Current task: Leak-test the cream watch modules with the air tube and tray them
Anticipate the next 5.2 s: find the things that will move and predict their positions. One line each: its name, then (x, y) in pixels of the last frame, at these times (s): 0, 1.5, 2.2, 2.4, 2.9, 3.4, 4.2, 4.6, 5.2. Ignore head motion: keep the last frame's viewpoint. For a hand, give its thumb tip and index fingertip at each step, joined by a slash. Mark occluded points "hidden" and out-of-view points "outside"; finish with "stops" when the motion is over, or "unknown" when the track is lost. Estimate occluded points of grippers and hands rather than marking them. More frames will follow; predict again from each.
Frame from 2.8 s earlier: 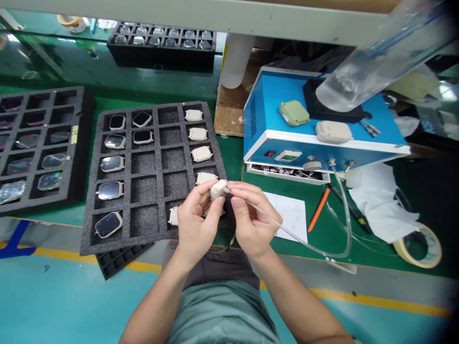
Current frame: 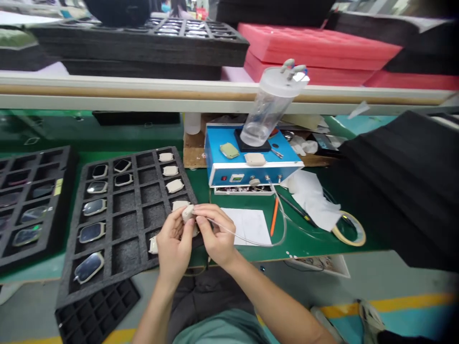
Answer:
cream watch module: (188, 212) (187, 213) (188, 212) (189, 212) (155, 218) stops
cream watch module: (123, 179) (123, 179) (123, 179) (123, 179) (123, 179) (131, 188) (187, 212) stops
clear air tube: (267, 246) (266, 245) (267, 245) (270, 250) (277, 257) (281, 240) (260, 246) stops
left hand: (194, 218)/(188, 209) (193, 219)/(189, 208) (193, 218)/(189, 207) (191, 220)/(189, 210) (142, 216)/(150, 208) (145, 190)/(139, 185) (196, 218)/(196, 208) stops
right hand: (200, 217)/(193, 216) (200, 218)/(193, 216) (199, 216)/(193, 215) (202, 221)/(195, 219) (206, 224)/(202, 220) (214, 219)/(212, 215) (209, 218)/(204, 215) stops

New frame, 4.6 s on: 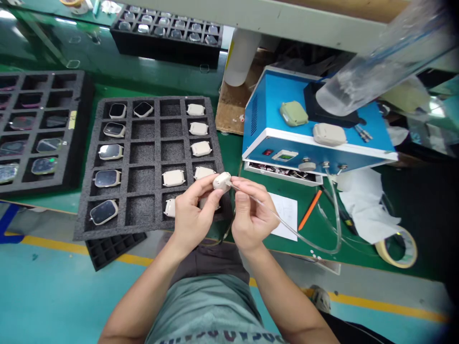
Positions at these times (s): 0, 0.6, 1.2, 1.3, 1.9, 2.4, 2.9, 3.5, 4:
clear air tube: (311, 245) (312, 246) (319, 244) (320, 244) (322, 244) (322, 248) (320, 244) stops

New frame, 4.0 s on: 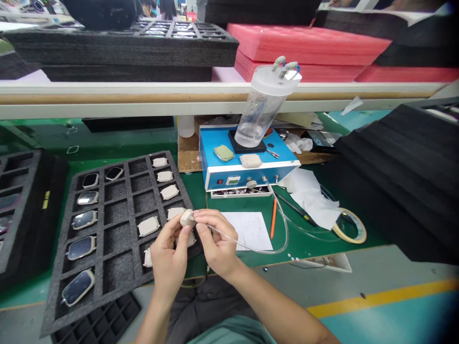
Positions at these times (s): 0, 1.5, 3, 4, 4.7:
cream watch module: (187, 218) hidden (145, 203) stops
cream watch module: (114, 173) (149, 198) (186, 223) (186, 222) (184, 219)
clear air tube: (269, 252) (273, 260) (260, 259) (261, 258) (265, 253)
left hand: (189, 225)/(186, 215) (141, 200)/(147, 192) (187, 231)/(186, 220) (187, 231)/(186, 219) (184, 227)/(183, 216)

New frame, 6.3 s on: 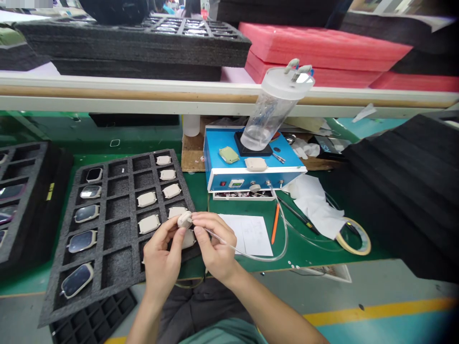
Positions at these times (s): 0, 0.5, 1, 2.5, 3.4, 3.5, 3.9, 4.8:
cream watch module: (185, 220) (185, 220) (185, 220) (143, 182) stops
cream watch module: (77, 280) (77, 280) (77, 280) (73, 274) (180, 230) stops
clear air tube: (267, 259) (267, 260) (267, 260) (265, 230) (260, 264) stops
left hand: (185, 228)/(183, 217) (185, 228)/(183, 217) (185, 227)/(184, 216) (87, 271)/(94, 255) (188, 237)/(187, 226) stops
right hand: (198, 227)/(191, 226) (199, 227)/(191, 226) (199, 227)/(191, 226) (207, 238)/(206, 232) (202, 234)/(197, 230) (202, 235)/(197, 231) (201, 234)/(197, 231) (198, 233)/(192, 232)

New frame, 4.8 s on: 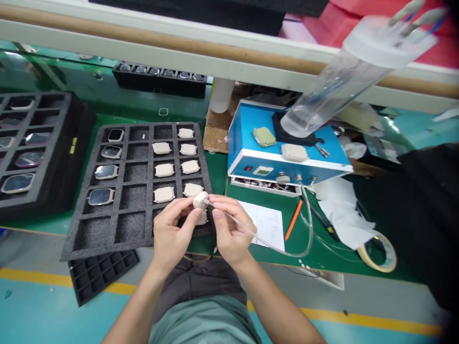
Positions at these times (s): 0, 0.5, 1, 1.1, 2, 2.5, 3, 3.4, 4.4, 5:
cream watch module: (201, 201) (201, 199) (201, 200) (201, 200) (201, 200) (201, 200) (201, 200) (193, 192) (163, 133) (163, 133)
clear air tube: (286, 253) (289, 253) (289, 254) (290, 254) (290, 254) (290, 255) (291, 255) (293, 271) (287, 271) (296, 259)
left hand: (201, 210)/(202, 199) (200, 209)/(201, 199) (200, 209)/(201, 199) (200, 209)/(201, 199) (200, 209)/(202, 198) (200, 209)/(201, 199) (200, 208)/(201, 198) (184, 190)/(187, 178) (143, 165)/(150, 151) (99, 203)/(108, 197)
right hand: (216, 210)/(211, 208) (216, 209)/(211, 206) (215, 211)/(210, 207) (215, 211)/(210, 207) (214, 210)/(209, 207) (215, 210)/(210, 207) (214, 209)/(209, 206) (215, 218)/(210, 216) (212, 223)/(208, 221) (217, 222)/(215, 217)

